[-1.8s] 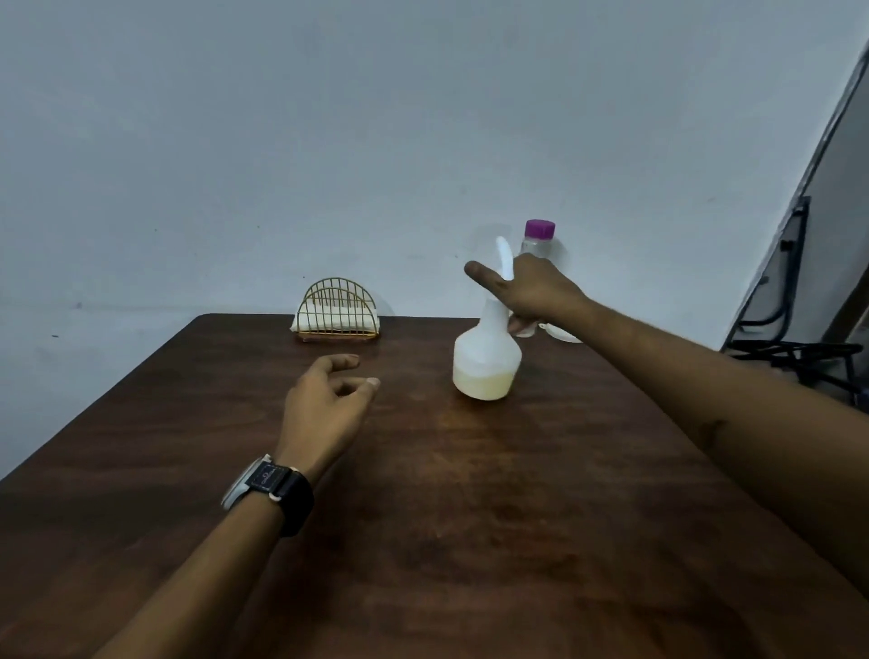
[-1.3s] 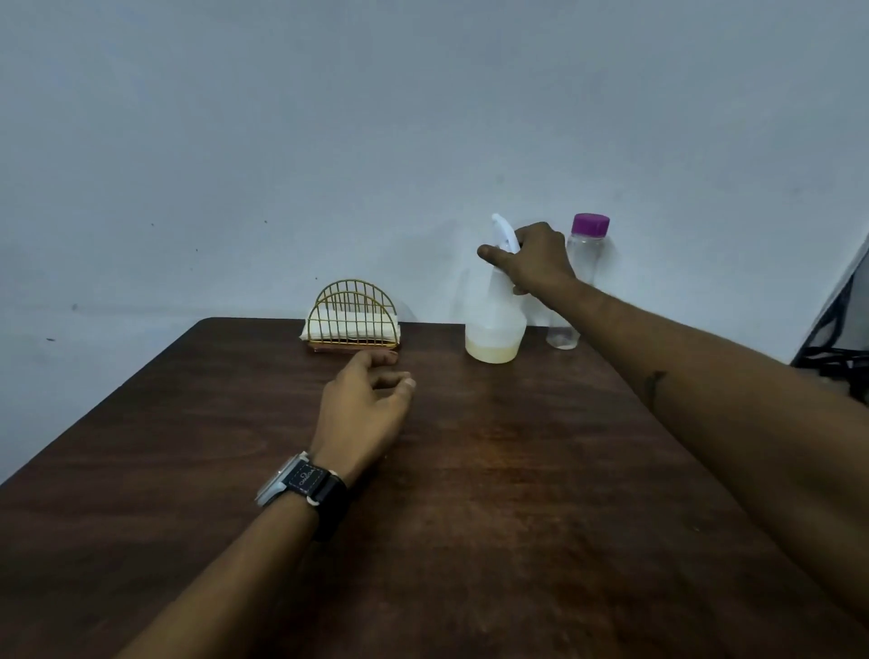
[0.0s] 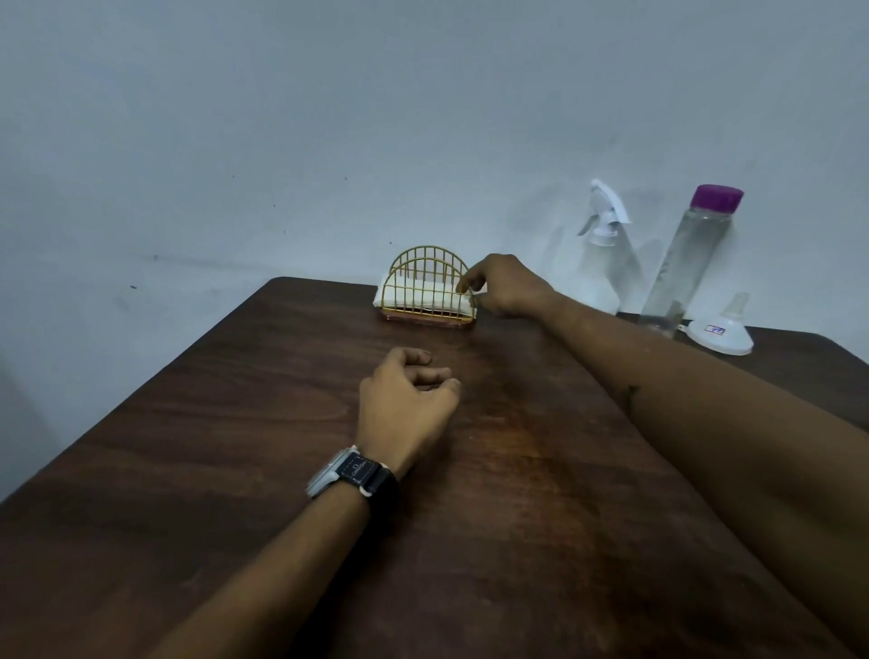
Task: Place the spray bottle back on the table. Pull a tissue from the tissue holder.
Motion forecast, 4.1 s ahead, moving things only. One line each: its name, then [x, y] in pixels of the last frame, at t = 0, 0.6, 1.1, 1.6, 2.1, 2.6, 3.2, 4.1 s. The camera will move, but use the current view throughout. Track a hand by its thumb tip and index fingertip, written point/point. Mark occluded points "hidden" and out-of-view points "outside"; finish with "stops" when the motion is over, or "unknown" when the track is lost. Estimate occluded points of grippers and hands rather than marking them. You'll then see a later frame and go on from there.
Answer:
white paper tissue: hidden hidden hidden hidden [458, 284] [520, 271] [551, 435] [705, 495]
left hand: [451, 378]/[433, 359] [450, 380]/[433, 361] [450, 381]/[432, 362] [450, 381]/[433, 362] [451, 382]/[432, 362] [454, 377]/[432, 354] [574, 391]/[511, 314] [795, 469]/[636, 321]
right hand: [480, 302]/[462, 293] [479, 288]/[471, 292] [483, 295]/[473, 303] [475, 282]/[474, 288] [466, 274]/[477, 265] [518, 232]/[522, 252] [657, 356]/[600, 329] [700, 433]/[713, 396]

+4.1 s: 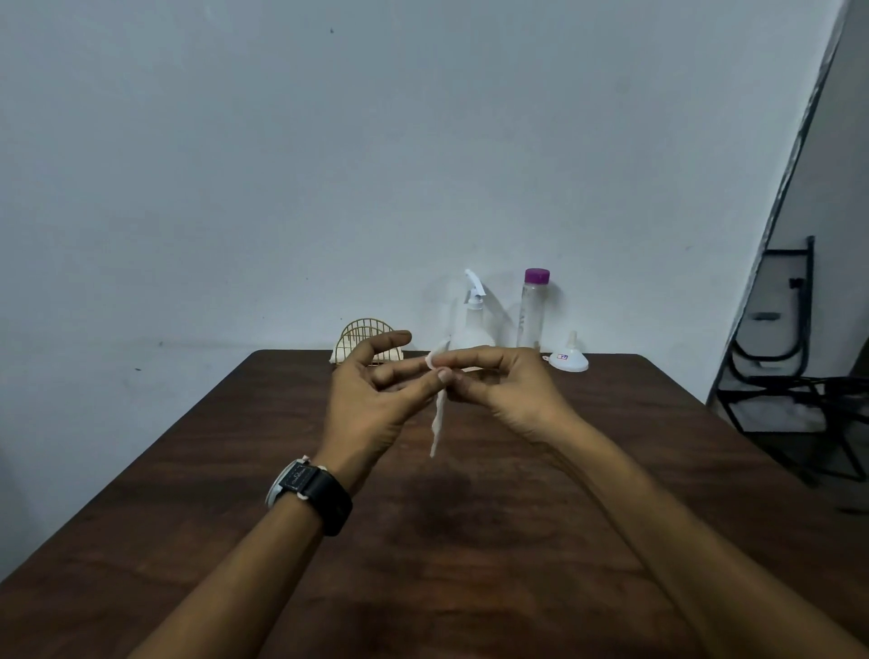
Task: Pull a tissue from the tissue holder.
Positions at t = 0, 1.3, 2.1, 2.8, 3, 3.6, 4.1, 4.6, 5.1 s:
white paper tissue: [439, 398] [450, 413] [463, 387] [479, 421] [487, 421] [491, 415] [472, 386] [450, 395] [473, 427]
left hand: [448, 378]/[413, 341] [463, 379]/[420, 339] [413, 377]/[386, 339] [502, 427]/[442, 341] [485, 386]/[432, 333] [468, 378]/[427, 344] [421, 357]/[398, 325] [423, 344]/[418, 312] [437, 364]/[434, 334]
right hand: [443, 380]/[434, 362] [465, 370]/[456, 370] [490, 357]/[483, 363] [483, 367]/[477, 365] [490, 362]/[484, 361] [503, 360]/[497, 360] [523, 358]/[514, 355] [464, 380]/[443, 390] [491, 368]/[488, 384]

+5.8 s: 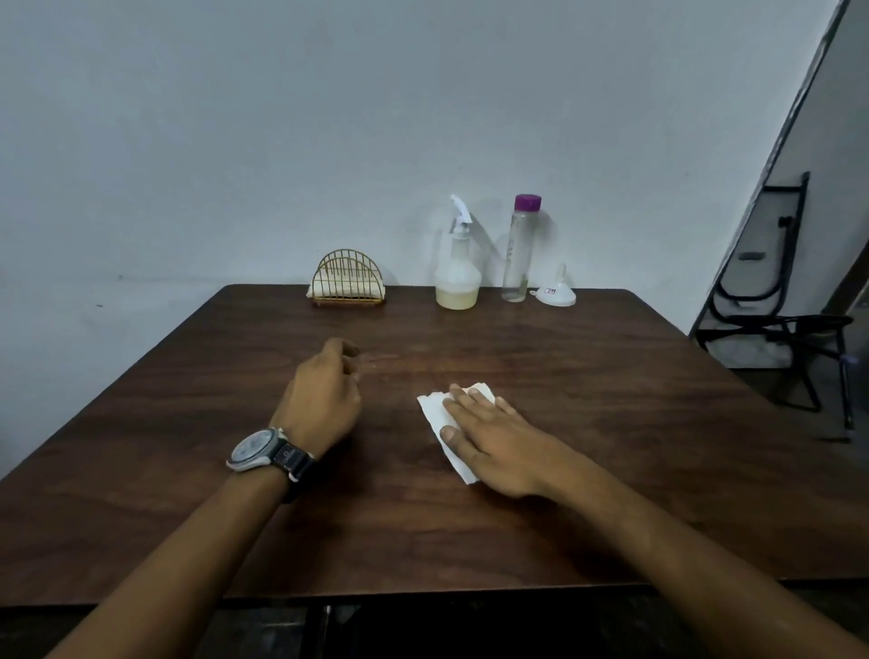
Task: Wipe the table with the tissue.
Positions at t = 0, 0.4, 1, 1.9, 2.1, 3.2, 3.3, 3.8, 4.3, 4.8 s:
white paper tissue: [451, 427] [345, 394] [445, 356] [333, 423] [360, 422] [291, 485] [312, 503] [688, 479] [332, 440] [477, 403]
left hand: [353, 377]/[355, 353] [283, 366]/[291, 353] [302, 359]/[310, 345] [305, 374]/[314, 357] [322, 385]/[331, 369] [248, 437]/[264, 414] [262, 436]/[276, 412] [407, 419]/[409, 393] [300, 416]/[303, 389] [321, 398]/[321, 379]
right hand: [446, 429]/[444, 393] [325, 412]/[335, 378] [435, 362]/[443, 341] [272, 473]/[290, 423] [305, 469]/[319, 420] [206, 585]/[238, 486] [274, 554]/[297, 483] [662, 496]/[672, 452] [244, 530]/[277, 435] [454, 418]/[465, 385]

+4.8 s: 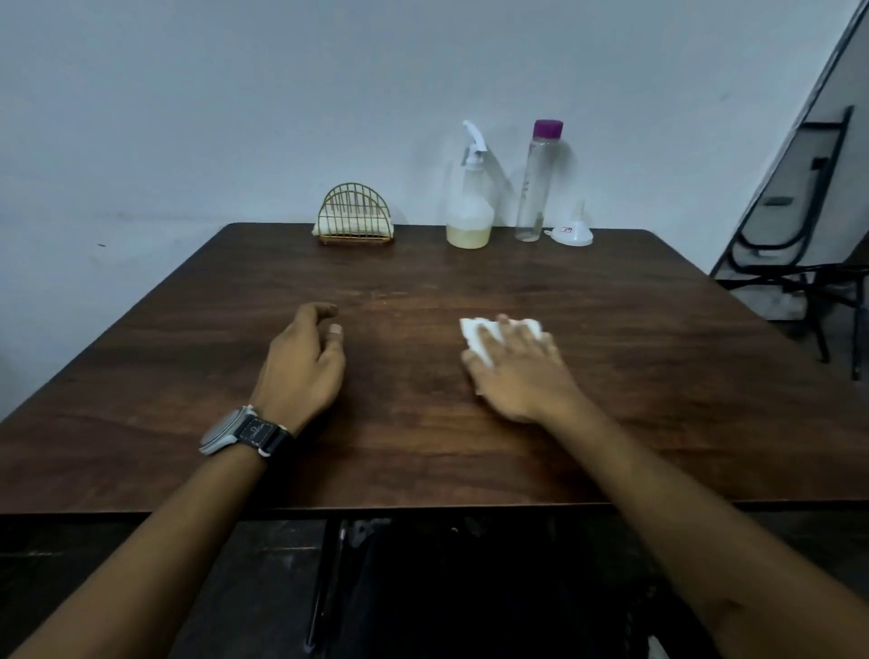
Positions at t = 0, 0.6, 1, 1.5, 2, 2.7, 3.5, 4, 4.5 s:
white paper tissue: [490, 337] [497, 313] [342, 312] [608, 293] [436, 277] [353, 323] [460, 287] [541, 305] [647, 288]
left hand: [333, 327]/[332, 309] [315, 309]/[315, 296] [287, 292]/[298, 273] [320, 294]/[329, 279] [342, 280]/[343, 265] [280, 280]/[270, 257] [424, 276]/[391, 237] [518, 285]/[493, 243] [644, 261]/[619, 212]
right hand: [467, 351]/[478, 320] [476, 322]/[489, 300] [317, 326]/[329, 300] [587, 298]/[601, 286] [420, 286]/[430, 270] [360, 310]/[385, 307] [476, 278]/[473, 251] [562, 300]/[558, 245] [634, 332]/[688, 200]

